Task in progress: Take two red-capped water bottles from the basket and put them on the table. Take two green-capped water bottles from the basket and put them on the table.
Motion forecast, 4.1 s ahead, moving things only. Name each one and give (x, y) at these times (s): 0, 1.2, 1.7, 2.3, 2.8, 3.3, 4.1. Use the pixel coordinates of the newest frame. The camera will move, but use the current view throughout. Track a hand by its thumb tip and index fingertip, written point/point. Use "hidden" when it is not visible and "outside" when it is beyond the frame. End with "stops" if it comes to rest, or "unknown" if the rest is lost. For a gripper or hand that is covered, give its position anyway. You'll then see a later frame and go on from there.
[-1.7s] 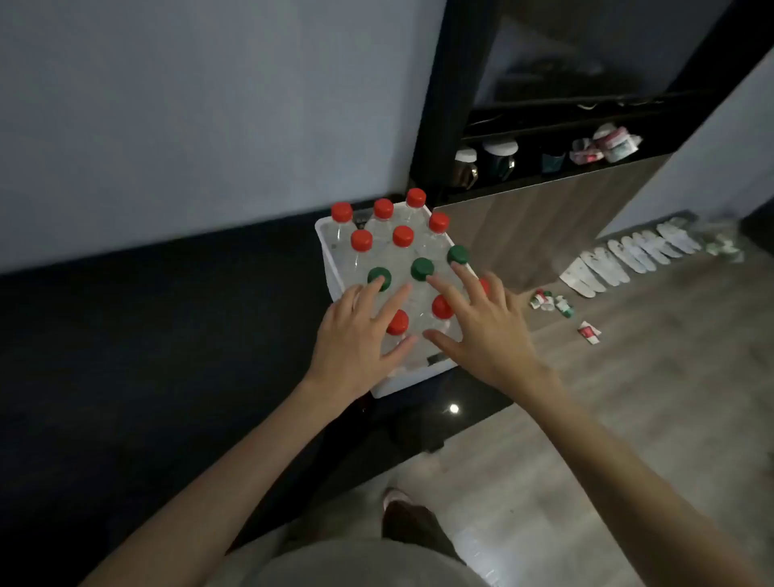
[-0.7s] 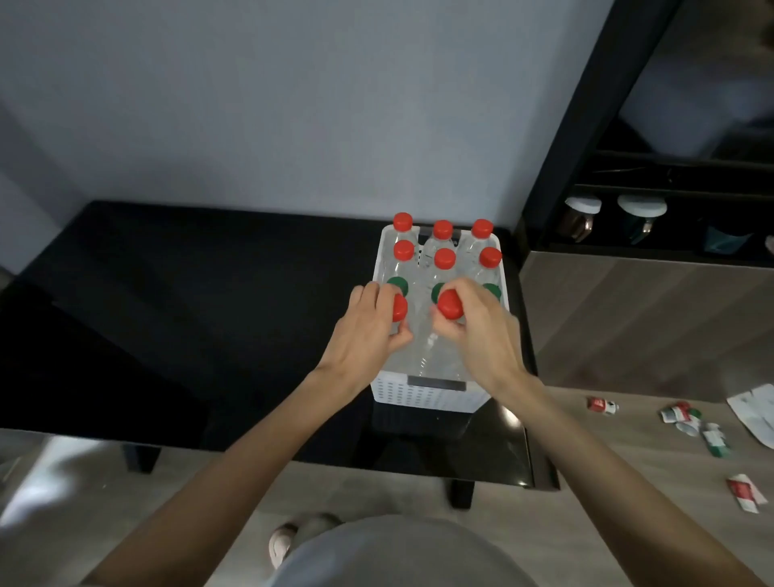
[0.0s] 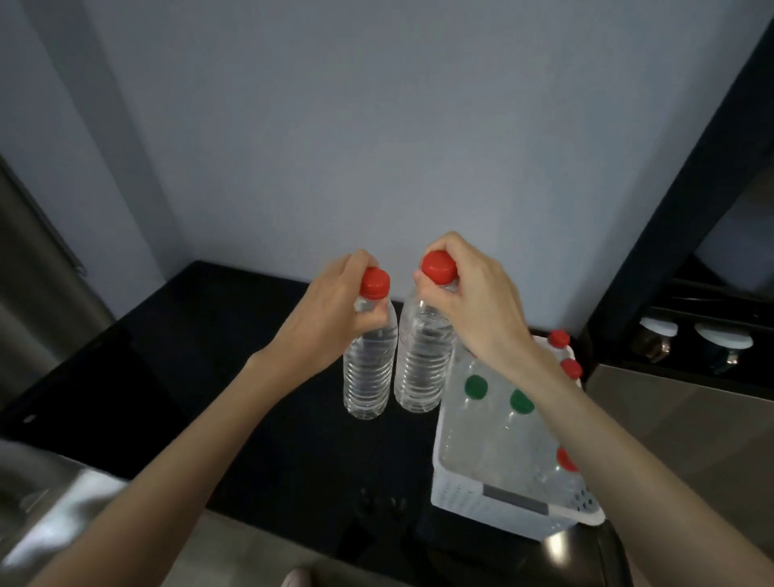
red-capped water bottle: (370, 351) (266, 346) stops
red-capped water bottle: (424, 339) (307, 352) stops
green-capped water bottle: (467, 421) (467, 421) (467, 421) (467, 421) (472, 417) (474, 415) (408, 284)
green-capped water bottle: (505, 433) (505, 433) (505, 433) (505, 433) (515, 421) (519, 419) (449, 303)
left hand: (384, 304)/(378, 284) (265, 325)/(267, 301) (350, 295)/(358, 260) (488, 415)/(483, 362) (487, 435)/(476, 385) (493, 428)/(482, 394) (437, 281)/(414, 260)
right hand: (413, 274)/(427, 270) (288, 319)/(296, 297) (396, 302)/(407, 276) (512, 398)/(517, 374) (503, 408)/(525, 406) (513, 400)/(533, 398) (451, 259)/(467, 251)

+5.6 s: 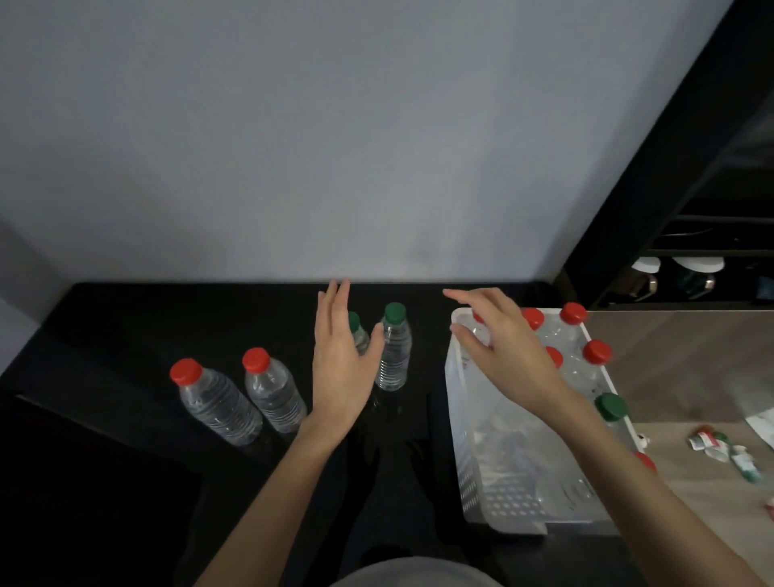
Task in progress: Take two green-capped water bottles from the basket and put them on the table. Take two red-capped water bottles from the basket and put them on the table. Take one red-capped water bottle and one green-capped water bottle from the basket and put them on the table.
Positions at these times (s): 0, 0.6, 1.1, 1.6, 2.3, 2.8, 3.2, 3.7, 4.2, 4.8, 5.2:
red-capped water bottle: (495, 371) (495, 371) (497, 382) (498, 391) (505, 331) (314, 391) (218, 447) (229, 449) stops
red-capped water bottle: (548, 366) (548, 366) (541, 391) (543, 397) (566, 366) (387, 409) (290, 437) (284, 433) (289, 427) stops
left hand: (379, 324)/(341, 276) (517, 386)/(488, 329) (512, 408)/(490, 356) (518, 407)/(496, 375) (547, 339)/(507, 259) (358, 393)/(303, 326) (246, 447)/(197, 398) (246, 454)/(215, 413) (234, 444)/(179, 406) (476, 381)/(460, 339) (570, 383)/(556, 339)
right hand: (456, 324)/(447, 288) (532, 382)/(523, 347) (536, 406)/(530, 367) (535, 402)/(545, 374) (559, 330)/(572, 303) (354, 386)/(366, 351) (257, 426)/(265, 399) (254, 427)/(261, 404) (274, 418)/(258, 373) (541, 369)/(539, 331) (591, 421)/(592, 387)

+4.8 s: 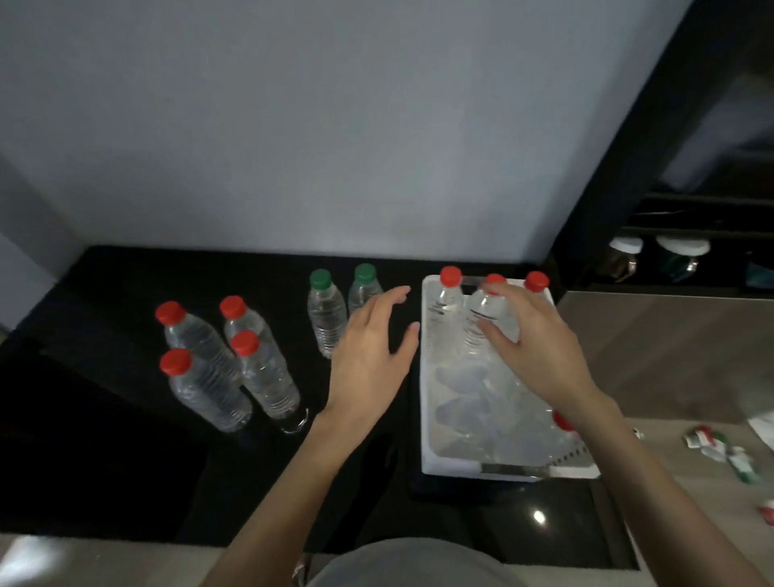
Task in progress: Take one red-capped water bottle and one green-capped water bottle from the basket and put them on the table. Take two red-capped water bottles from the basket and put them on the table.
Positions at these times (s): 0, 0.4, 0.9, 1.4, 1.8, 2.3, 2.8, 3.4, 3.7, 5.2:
red-capped water bottle: (534, 340) (534, 340) (520, 345) (496, 357) (483, 356) (425, 286) (329, 340) (331, 346) stops
green-capped water bottle: (536, 386) (536, 386) (541, 381) (540, 384) (540, 363) (501, 275) (373, 317) (367, 343) stops
left hand: (416, 325)/(405, 286) (519, 342)/(511, 301) (544, 359)/(537, 329) (529, 361)/(513, 330) (511, 327)/(497, 329) (444, 229)/(437, 222) (340, 298)/(330, 305) (341, 318)/(331, 320) (340, 324)/(338, 289) (459, 334)/(443, 292)
right hand: (483, 321)/(484, 286) (532, 375)/(539, 346) (538, 364)/(554, 351) (541, 359)/(555, 359) (543, 325)/(554, 324) (503, 194)/(514, 183) (359, 266)/(372, 255) (356, 316)/(358, 303) (362, 321)/(357, 298) (468, 331)/(480, 289)

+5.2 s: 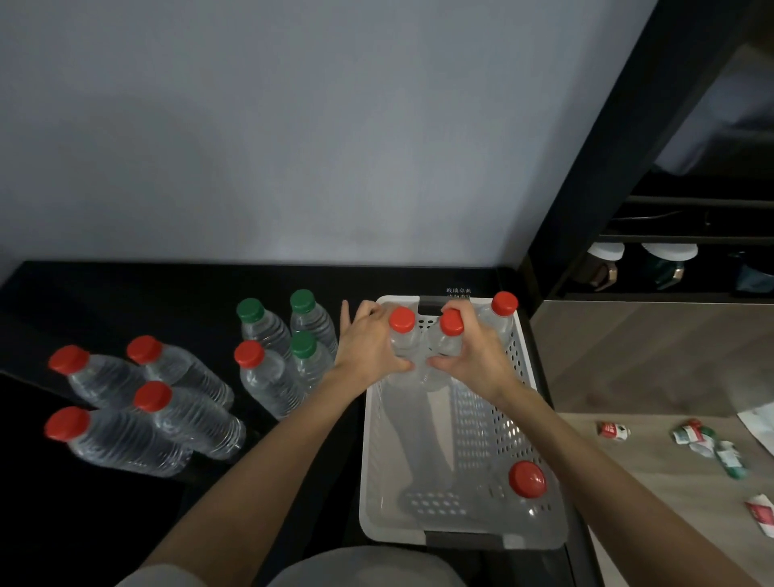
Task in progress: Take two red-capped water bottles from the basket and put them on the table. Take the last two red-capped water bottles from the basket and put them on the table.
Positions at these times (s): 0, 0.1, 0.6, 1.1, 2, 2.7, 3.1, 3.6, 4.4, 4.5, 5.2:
red-capped water bottle: (404, 345) (404, 347) (406, 341) (313, 322) outside (74, 459) (84, 457) stops
red-capped water bottle: (445, 347) (446, 348) (461, 356) (399, 354) (34, 537) (113, 496) (126, 495) (133, 493) stops
red-capped water bottle: (496, 322) (496, 322) (496, 322) (496, 322) (496, 322) (496, 322) (496, 322) (496, 322) (496, 322) (496, 322) (462, 353)
red-capped water bottle: (510, 488) (510, 488) (510, 488) (510, 488) (510, 488) (510, 488) (510, 488) (510, 488) (510, 488) (510, 488) (498, 448)
left hand: (417, 364)/(400, 315) (416, 364)/(401, 315) (430, 354)/(411, 313) (360, 342)/(306, 259) outside (46, 486)/(16, 448) (38, 491)/(6, 425) outside (488, 365)/(462, 308) (504, 371)/(475, 315) (496, 371)/(465, 329)
right hand: (425, 363)/(438, 314) (427, 363)/(442, 313) (447, 354)/(471, 289) (351, 348)/(396, 236) outside (41, 530)/(35, 474) (54, 528)/(48, 458) (109, 444)/(120, 383) (498, 475)/(498, 428) (497, 488)/(497, 436) (482, 470)/(502, 407)

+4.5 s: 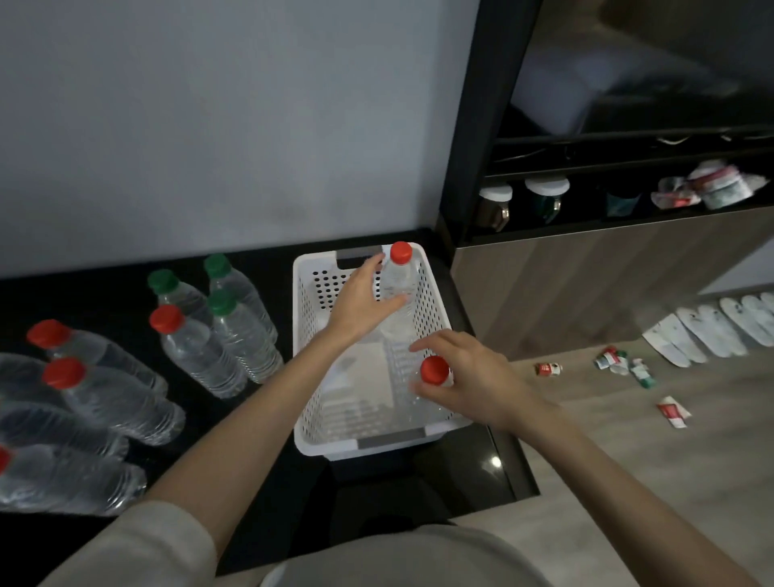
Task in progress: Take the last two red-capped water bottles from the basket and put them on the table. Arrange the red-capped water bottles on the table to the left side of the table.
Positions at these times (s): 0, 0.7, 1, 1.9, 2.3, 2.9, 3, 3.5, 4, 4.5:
red-capped water bottle: (397, 284) (382, 296) (351, 278) (41, 405) (139, 444) (166, 429) stops
red-capped water bottle: (428, 391) (417, 362) (409, 368) (168, 382) (192, 407) (207, 400) (210, 399) (212, 387) stops
left hand: (413, 297)/(384, 256) (410, 302)/(380, 273) (385, 282)/(343, 258) (77, 416)/(11, 351) (167, 450)/(124, 395) (187, 441)/(150, 400) (187, 439)/(146, 396) (16, 425)/outside outside outside
right hand: (410, 383)/(409, 345) (403, 381)/(413, 324) (393, 371)/(404, 324) (132, 394)/(143, 320) (158, 416)/(163, 356) (177, 422)/(176, 369) (182, 421)/(177, 370) (137, 377)/(124, 343) outside outside

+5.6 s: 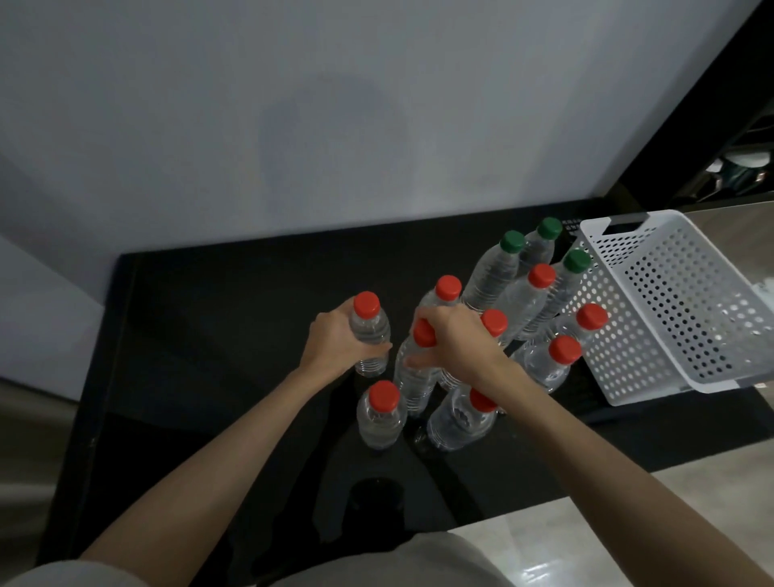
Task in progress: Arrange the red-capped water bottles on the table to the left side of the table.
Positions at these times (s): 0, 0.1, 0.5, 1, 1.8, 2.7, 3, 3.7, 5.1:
red-capped water bottle: (370, 334) (354, 330) (250, 293) (116, 255) (107, 212) (111, 214) stops
red-capped water bottle: (416, 369) (410, 367) (333, 335) (187, 264) (144, 209) (152, 211) stops
left hand: (391, 348)/(376, 314) (376, 344)/(361, 308) (272, 306)/(255, 272) (143, 258)/(114, 241) (129, 211)/(104, 197) (125, 224)/(101, 204) (75, 210)/(41, 180) (243, 269)/(230, 211) (401, 425)/(360, 370)
right hand: (410, 365)/(422, 339) (402, 361)/(412, 336) (315, 319)/(326, 300) (167, 252)/(178, 232) (120, 193)/(125, 175) (134, 211)/(149, 180) (124, 207)/(131, 177) (345, 284)/(351, 237) (438, 427)/(458, 363)

